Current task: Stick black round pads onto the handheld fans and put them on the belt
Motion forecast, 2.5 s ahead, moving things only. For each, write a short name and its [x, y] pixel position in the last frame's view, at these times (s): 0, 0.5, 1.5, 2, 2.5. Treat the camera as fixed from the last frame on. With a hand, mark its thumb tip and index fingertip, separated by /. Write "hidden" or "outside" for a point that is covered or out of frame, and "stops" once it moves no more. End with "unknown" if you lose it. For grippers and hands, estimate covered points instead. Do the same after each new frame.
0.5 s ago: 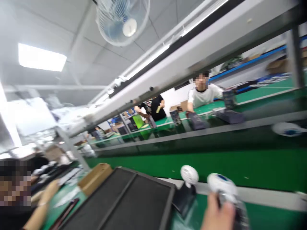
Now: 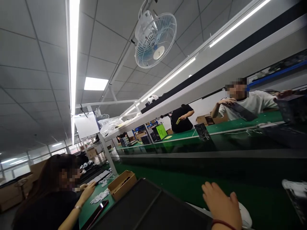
handheld fan with white head: [241, 216] outside outside outside outside
left hand: [192, 182]/[193, 175] outside outside outside outside

